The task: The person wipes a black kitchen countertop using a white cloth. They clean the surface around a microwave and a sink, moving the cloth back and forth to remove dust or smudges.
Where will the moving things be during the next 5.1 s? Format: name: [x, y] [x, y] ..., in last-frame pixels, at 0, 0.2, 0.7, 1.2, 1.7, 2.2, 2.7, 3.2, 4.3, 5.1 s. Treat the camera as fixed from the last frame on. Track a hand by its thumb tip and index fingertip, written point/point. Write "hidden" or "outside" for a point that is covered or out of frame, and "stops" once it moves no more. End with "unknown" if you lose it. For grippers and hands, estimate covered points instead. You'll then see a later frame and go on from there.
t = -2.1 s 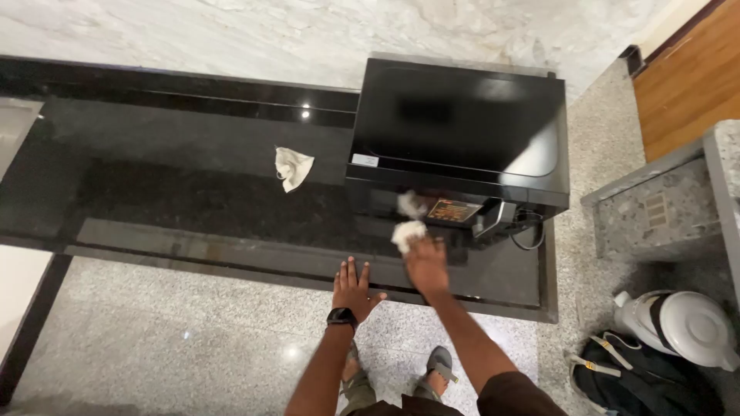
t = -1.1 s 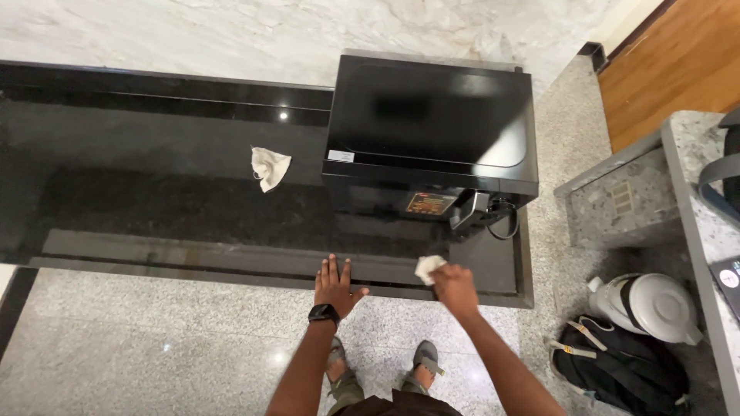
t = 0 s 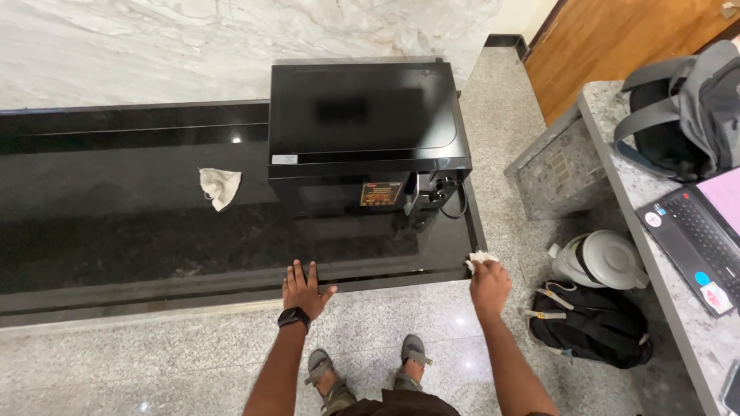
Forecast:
crumpled white cloth: [480, 261] [454, 263] [477, 265] [443, 270] [394, 267] [377, 266] [409, 263] [453, 263] [412, 259] [275, 270]
left hand: [335, 287]/[311, 262] [334, 286]/[311, 260] [334, 286]/[312, 260] [332, 287]/[312, 260] [283, 284]/[284, 265] [279, 285]/[280, 266] [279, 286]/[280, 268] [283, 286]/[277, 267] [281, 285]/[276, 265] [182, 288]/[168, 261]
right hand: [476, 272]/[474, 261] [454, 274]/[452, 263] [472, 278]/[470, 268] [441, 284]/[438, 274] [393, 282]/[388, 274] [372, 279]/[376, 270] [407, 275]/[406, 271] [451, 278]/[449, 270] [411, 272]/[410, 264] [275, 287]/[273, 280]

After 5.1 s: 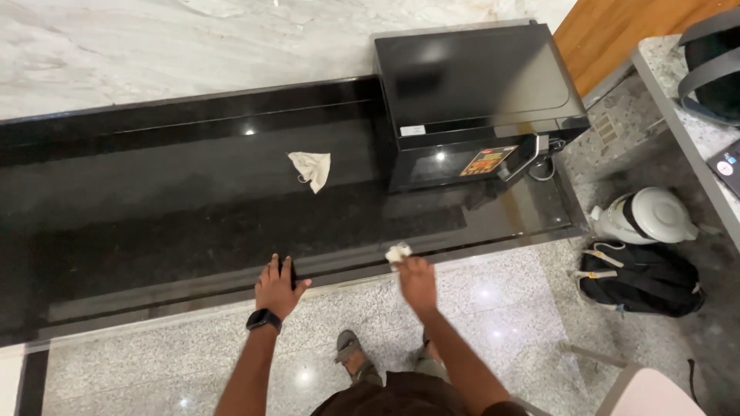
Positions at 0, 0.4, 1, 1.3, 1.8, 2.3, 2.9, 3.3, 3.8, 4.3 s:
crumpled white cloth: [398, 253] [434, 245] [436, 246] [486, 237] [508, 237] [461, 243] [383, 251] [388, 255] [399, 254] [415, 251]
left hand: [308, 281]/[286, 256] [317, 275]/[295, 252] [318, 279]/[295, 255] [315, 280]/[292, 256] [318, 281]/[295, 258] [317, 279]/[293, 256] [256, 289]/[238, 258] [257, 292]/[241, 261] stops
right hand: [402, 269]/[397, 263] [436, 258]/[433, 253] [446, 258]/[441, 252] [486, 250]/[480, 242] [505, 245]/[502, 241] [454, 253]/[451, 248] [383, 267]/[379, 255] [380, 267]/[378, 259] [393, 268]/[389, 259] [414, 266]/[407, 256]

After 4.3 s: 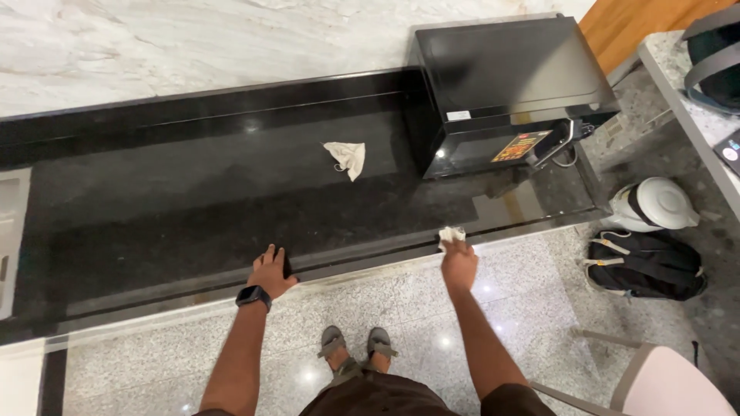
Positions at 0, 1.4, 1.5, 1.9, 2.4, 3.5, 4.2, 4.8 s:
crumpled white cloth: [451, 237] [464, 226] [436, 233] [445, 232] [362, 250] [314, 264] [339, 255] [326, 258]
left hand: [296, 280]/[281, 247] [297, 273]/[285, 244] [297, 276]/[285, 244] [295, 279]/[285, 244] [277, 275]/[275, 249] [236, 288]/[224, 257] stops
right hand: [450, 251]/[443, 241] [459, 238]/[454, 232] [443, 242]/[436, 236] [450, 243]/[442, 237] [369, 264]/[356, 256] [319, 277]/[308, 269] [341, 270]/[334, 253] [328, 277]/[321, 267]

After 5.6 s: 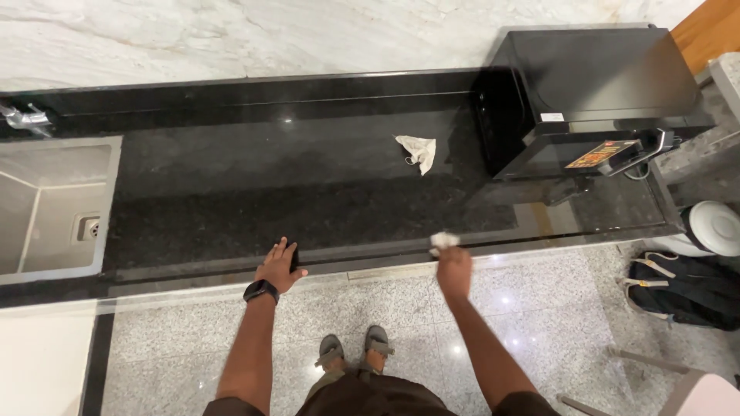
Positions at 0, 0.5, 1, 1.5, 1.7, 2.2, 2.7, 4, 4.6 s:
crumpled white cloth: [444, 242] [410, 245] [377, 248] [365, 248] [352, 249] [301, 256] [269, 267] [399, 246] [357, 252]
left hand: [306, 272]/[293, 242] [306, 270]/[292, 240] [297, 273]/[289, 241] [260, 275]/[258, 247] [233, 275]/[227, 249] [231, 273]/[226, 250] [231, 276]/[228, 252] [232, 272]/[228, 248] [235, 271]/[230, 249]
right hand: [445, 251]/[444, 245] [415, 265]/[407, 252] [382, 263]/[371, 254] [367, 264]/[359, 254] [354, 260]/[350, 258] [312, 265]/[313, 269] [274, 276]/[268, 270] [399, 257]/[397, 247] [363, 261]/[358, 255]

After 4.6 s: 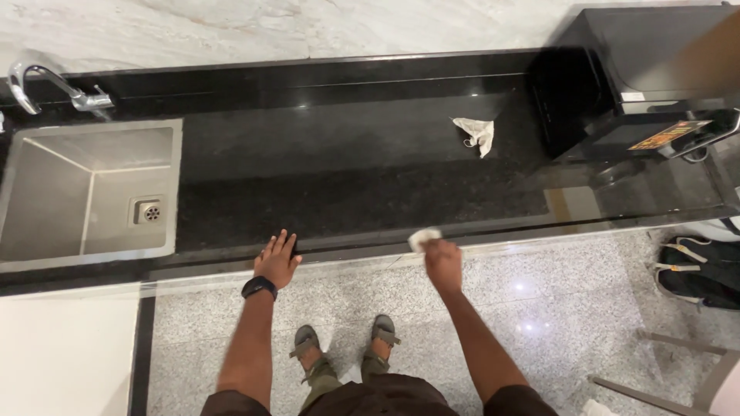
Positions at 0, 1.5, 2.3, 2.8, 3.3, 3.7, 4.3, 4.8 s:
crumpled white cloth: [423, 239] [322, 247] [325, 250] [329, 251] [369, 246] [385, 246] [362, 244] [309, 247]
left hand: [299, 256]/[293, 234] [224, 270]/[199, 246] [226, 270]/[202, 247] [228, 270]/[202, 248] [228, 270]/[202, 248] [228, 270]/[202, 247] [215, 266]/[202, 246] [198, 275]/[191, 250]
right hand: [429, 248]/[424, 242] [322, 255]/[324, 252] [326, 259]/[324, 256] [333, 263]/[328, 256] [371, 253]/[368, 257] [389, 252]/[384, 261] [362, 257]/[359, 247] [311, 256]/[308, 250]

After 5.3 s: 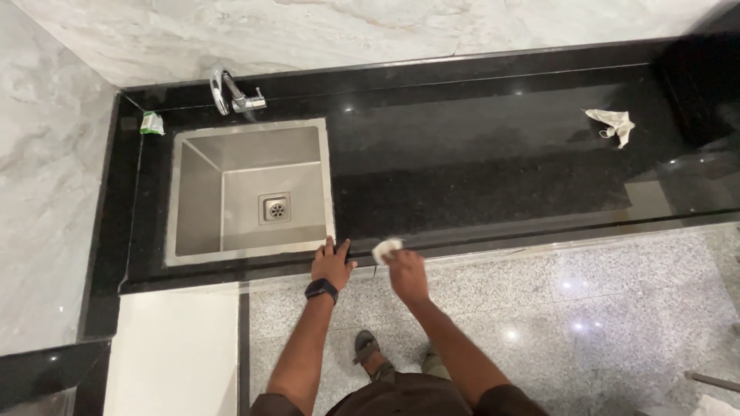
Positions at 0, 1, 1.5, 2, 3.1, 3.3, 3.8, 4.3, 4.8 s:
crumpled white cloth: [386, 250] [446, 239] [537, 225] [569, 214] [420, 240] [436, 198] [422, 190] [391, 203] [357, 225]
left hand: [355, 264]/[347, 239] [352, 266]/[344, 241] [356, 266]/[338, 241] [357, 268]/[334, 243] [360, 272]/[336, 248] stops
right hand: [392, 260]/[385, 254] [451, 246]/[452, 248] [531, 236]/[529, 226] [563, 224]/[560, 216] [432, 243]/[426, 239] [437, 214]/[431, 212] [427, 202]/[423, 198] [402, 212]/[396, 207] [371, 225]/[361, 221]

